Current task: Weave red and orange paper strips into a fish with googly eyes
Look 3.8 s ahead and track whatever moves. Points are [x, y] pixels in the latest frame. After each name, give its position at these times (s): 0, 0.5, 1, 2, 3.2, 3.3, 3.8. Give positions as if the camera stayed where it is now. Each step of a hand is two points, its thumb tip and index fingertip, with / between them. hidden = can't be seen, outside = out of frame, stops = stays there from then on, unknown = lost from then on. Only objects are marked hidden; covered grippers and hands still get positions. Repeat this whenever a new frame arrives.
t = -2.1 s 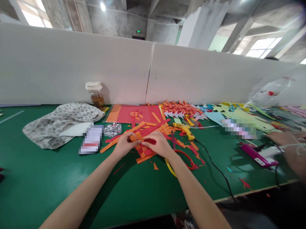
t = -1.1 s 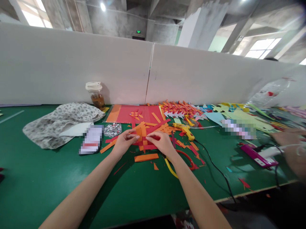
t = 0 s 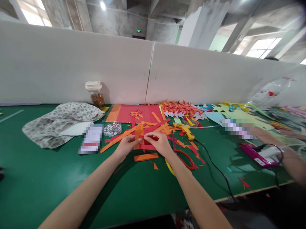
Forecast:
red and orange woven paper piece: [142, 138] [126, 131] [129, 132] [142, 137] [142, 137] [143, 136] [144, 139]
folded orange paper strip: [146, 156] [145, 157] [155, 132] [154, 124] stops
left hand: [144, 139]/[143, 141] [128, 128]/[128, 130] [129, 129]/[130, 130] [141, 135]/[143, 136] [142, 136]/[144, 137] stops
right hand: [145, 137]/[144, 137] [141, 151]/[143, 144] [144, 139]/[145, 139] [148, 136]/[155, 127] [154, 128]/[158, 124] [152, 129]/[156, 124] [148, 134]/[155, 126]

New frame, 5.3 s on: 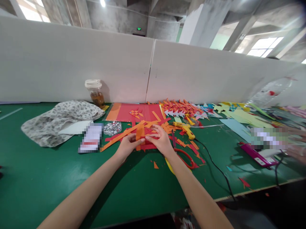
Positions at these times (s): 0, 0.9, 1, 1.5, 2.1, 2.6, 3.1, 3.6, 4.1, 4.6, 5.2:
red and orange woven paper piece: [144, 137] [144, 136] [144, 135] [145, 134] [143, 133] [141, 134] [140, 134] [135, 130] [135, 129] [138, 128] [141, 130]
folded orange paper strip: [152, 124] [151, 124] [151, 124] [153, 123] [158, 121] [156, 120] [151, 121] [156, 121] [146, 128] [145, 133] [146, 138]
left hand: [145, 139]/[143, 138] [143, 136]/[135, 135] [142, 135]/[134, 136] [145, 142]/[146, 136] [142, 139]/[142, 131] [142, 141]/[143, 133] [142, 142]/[143, 135] [137, 132]/[135, 133] [139, 134]/[137, 127] [139, 133]/[140, 128] [141, 136]/[142, 131]
right hand: [146, 137]/[151, 126] [146, 137]/[150, 126] [147, 136]/[152, 126] [147, 135]/[153, 125] [152, 131]/[159, 123] [147, 135]/[154, 123] [143, 140]/[147, 125] [155, 127]/[156, 129] [147, 134]/[149, 137] [145, 136]/[145, 137] [146, 136]/[147, 138]

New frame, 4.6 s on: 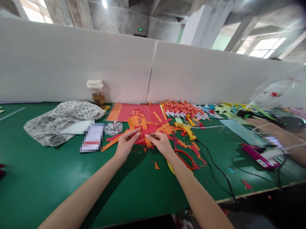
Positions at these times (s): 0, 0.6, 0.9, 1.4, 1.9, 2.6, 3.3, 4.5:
red and orange woven paper piece: [140, 128] [142, 130] [143, 131] [137, 127] [134, 125] [140, 127] [140, 127] [137, 127]
folded orange paper strip: [146, 134] [148, 139] [147, 141] stops
left hand: [141, 133]/[141, 128] [143, 136]/[143, 131] [143, 137]/[144, 133] [139, 132]/[139, 127] [136, 131]/[135, 124] [142, 135]/[140, 127] stops
right hand: [146, 136]/[146, 137] [147, 137]/[148, 139] [145, 138]/[147, 138] [146, 135]/[147, 135] [150, 131]/[150, 139] [153, 129]/[154, 132] [149, 132]/[153, 131] [146, 136]/[147, 138]

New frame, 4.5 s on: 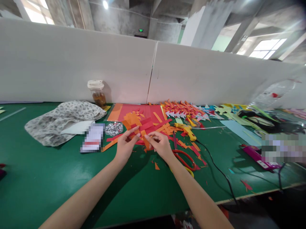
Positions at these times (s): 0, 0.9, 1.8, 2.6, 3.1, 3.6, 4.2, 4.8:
red and orange woven paper piece: [137, 128] [139, 130] [143, 132] [147, 130] [146, 134] [146, 135] [146, 138] [151, 133]
folded orange paper strip: [146, 141] [147, 144] hidden [161, 144] [161, 151] [163, 156] [153, 165] [142, 156]
left hand: [140, 134]/[139, 127] [143, 135]/[142, 129] [137, 131]/[145, 129] [142, 134]/[142, 136] [141, 132]/[136, 135] [144, 135]/[138, 132] [145, 140]/[142, 132] [141, 138]/[139, 128]
right hand: [146, 136]/[147, 138] [146, 137]/[150, 137] [151, 136]/[145, 134] [153, 132]/[154, 129] [149, 137]/[150, 130] [149, 138]/[148, 132] [149, 137]/[151, 133] [153, 133]/[153, 128]

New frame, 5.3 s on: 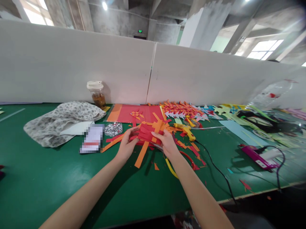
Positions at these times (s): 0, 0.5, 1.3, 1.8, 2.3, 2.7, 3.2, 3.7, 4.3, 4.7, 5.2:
red and orange woven paper piece: [150, 134] [147, 136] [148, 137] [150, 136] [150, 136] [146, 136] [146, 137] [145, 138] [146, 138] [148, 138] [149, 138]
folded orange paper strip: [142, 155] [139, 158] [136, 159] [136, 159] [137, 159] [137, 159] [138, 162] [138, 162] [135, 162] [134, 166] [132, 170]
left hand: [139, 138]/[139, 128] [140, 135]/[138, 136] [140, 136]/[141, 133] [149, 149]/[153, 137] [150, 151]/[154, 138] [134, 132]/[135, 126] [135, 132]/[134, 126] [137, 133]/[136, 133] [137, 134]/[137, 135] [144, 142]/[146, 135] [147, 148]/[151, 137]
right hand: [153, 132]/[154, 127] [149, 134]/[150, 131] [150, 134]/[150, 132] [148, 137]/[148, 131] [148, 137]/[148, 131] [149, 137]/[150, 132] [148, 138]/[148, 133] [147, 136]/[148, 133] [147, 138]/[147, 132] [146, 138]/[147, 133] [146, 140]/[149, 138]

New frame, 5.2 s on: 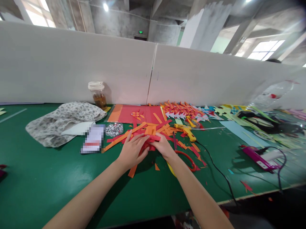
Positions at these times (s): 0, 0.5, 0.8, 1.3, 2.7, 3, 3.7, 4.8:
folded orange paper strip: [133, 170] [137, 160] [137, 153] [138, 153] [146, 134] hidden hidden [145, 132]
left hand: [148, 148]/[152, 137] [139, 137]/[139, 132] [139, 134]/[136, 133] [139, 135]/[137, 132] [143, 140]/[144, 140] unknown
right hand: [147, 141]/[149, 138] [147, 138]/[149, 134] [151, 135]/[153, 131] [151, 134]/[154, 131] [148, 141]/[151, 132] [149, 139]/[152, 131] [150, 137]/[153, 130] [148, 140]/[151, 131]

